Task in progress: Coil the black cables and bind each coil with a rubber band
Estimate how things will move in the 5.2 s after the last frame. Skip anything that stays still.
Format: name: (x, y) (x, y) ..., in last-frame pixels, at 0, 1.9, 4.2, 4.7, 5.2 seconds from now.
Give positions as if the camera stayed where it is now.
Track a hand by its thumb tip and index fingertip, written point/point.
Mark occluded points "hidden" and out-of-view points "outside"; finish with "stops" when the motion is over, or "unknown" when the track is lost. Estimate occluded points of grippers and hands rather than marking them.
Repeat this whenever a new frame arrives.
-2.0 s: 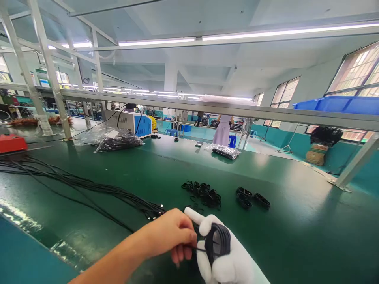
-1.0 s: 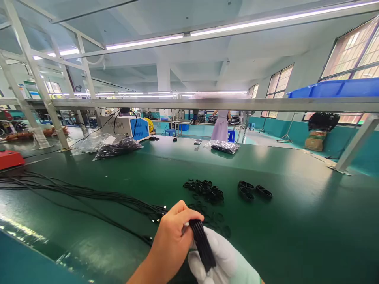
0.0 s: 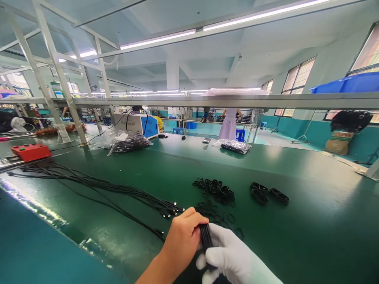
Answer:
black cable: (207, 243) (286, 210) stops
black cable: hidden (201, 239) (203, 244) (212, 234) (208, 243)
left hand: (194, 225)/(211, 224) (197, 232)/(203, 240) (202, 237)/(197, 234) (190, 251)/(190, 259) (189, 227)/(193, 238)
right hand: (204, 256)/(194, 236) (196, 244)/(187, 271) (204, 266)/(185, 260) (206, 220)/(200, 215) (208, 240)/(205, 238)

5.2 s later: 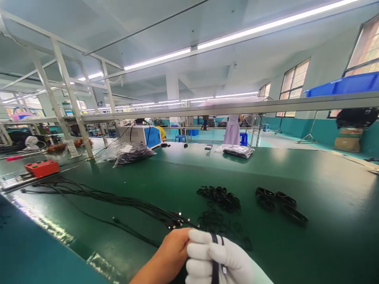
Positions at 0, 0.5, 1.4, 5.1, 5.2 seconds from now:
black cable: (216, 254) (218, 249) (222, 246) (213, 280) (213, 274)
left hand: (196, 238)/(201, 250) (207, 266)/(206, 276) (188, 258)/(194, 269) (202, 257)/(221, 264) (201, 256)/(219, 263)
right hand: (215, 250)/(212, 248) (206, 237)/(201, 227) (221, 220)/(210, 210) (229, 281)/(209, 233) outside/(197, 247)

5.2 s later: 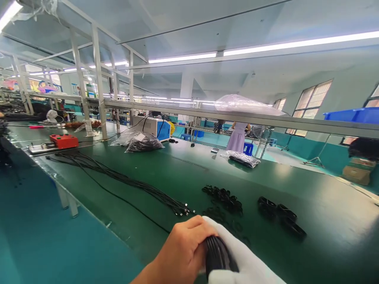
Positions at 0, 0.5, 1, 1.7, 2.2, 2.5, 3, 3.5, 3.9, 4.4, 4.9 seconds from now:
black cable: (218, 256) (222, 244) (215, 251) (212, 254) (246, 222) (247, 221) (240, 223) (239, 222) (237, 224) (231, 229) (242, 228)
black rubber band: hidden hidden hidden hidden hidden hidden hidden hidden hidden (216, 226) (218, 234)
left hand: (209, 239)/(223, 249) (209, 229)/(221, 222) (208, 238)/(208, 232) (200, 233)/(205, 236) (199, 212)/(201, 215) (199, 206)/(202, 209) (206, 204)/(202, 201) (198, 198)/(196, 197) (198, 203)/(196, 205) (221, 226)/(213, 229) (215, 257)/(219, 251)
right hand: (218, 274)/(204, 233) (220, 250)/(200, 241) (208, 250)/(197, 255) (202, 249)/(195, 252) (238, 209)/(233, 206) (238, 208)/(234, 205) (233, 209)/(228, 207) (229, 209)/(228, 206) (223, 212)/(224, 208) (225, 223)/(219, 217) (224, 227)/(217, 213)

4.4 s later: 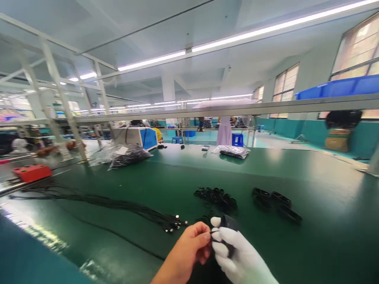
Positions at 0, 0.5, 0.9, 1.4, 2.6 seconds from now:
black cable: (229, 234) (240, 231) (215, 248) (226, 247) (215, 262)
black rubber band: (214, 235) (217, 244) (219, 252) (216, 260) hidden
left hand: (218, 235)/(211, 238) (217, 272)/(220, 264) (213, 276)/(220, 232) (201, 253)/(203, 270) (206, 237)/(217, 237)
right hand: (222, 229)/(216, 222) (221, 235)/(213, 219) (207, 274)/(199, 232) (213, 271)/(208, 240) (214, 239)/(202, 261)

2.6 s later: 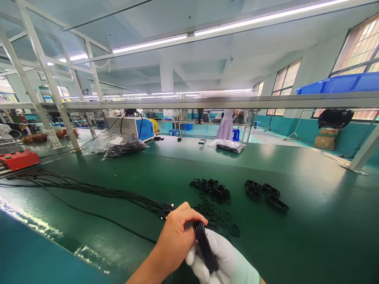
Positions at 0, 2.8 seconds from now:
black cable: (205, 246) (264, 194)
black cable: (101, 216) (187, 234)
left hand: (198, 224)/(208, 224) (174, 217)/(177, 224)
right hand: (205, 226)/(193, 245) (200, 220)/(190, 223)

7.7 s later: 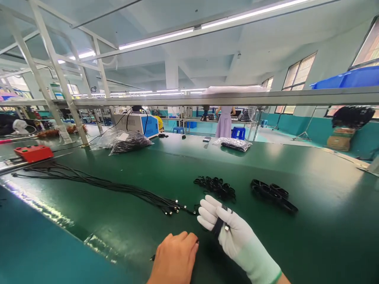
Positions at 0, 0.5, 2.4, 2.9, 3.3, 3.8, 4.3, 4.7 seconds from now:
black cable: (220, 223) (206, 257) (219, 264) (217, 270) (214, 260) (211, 244) (215, 241) (211, 244)
left hand: (189, 240)/(193, 249) (199, 247)/(197, 240) (205, 251)/(216, 247) (213, 258)/(227, 255) (202, 241)/(221, 242) (201, 223)/(219, 227) (202, 226)/(208, 220) (201, 231)/(203, 227)
right hand: (218, 206)/(209, 198) (201, 257)/(187, 256) unknown

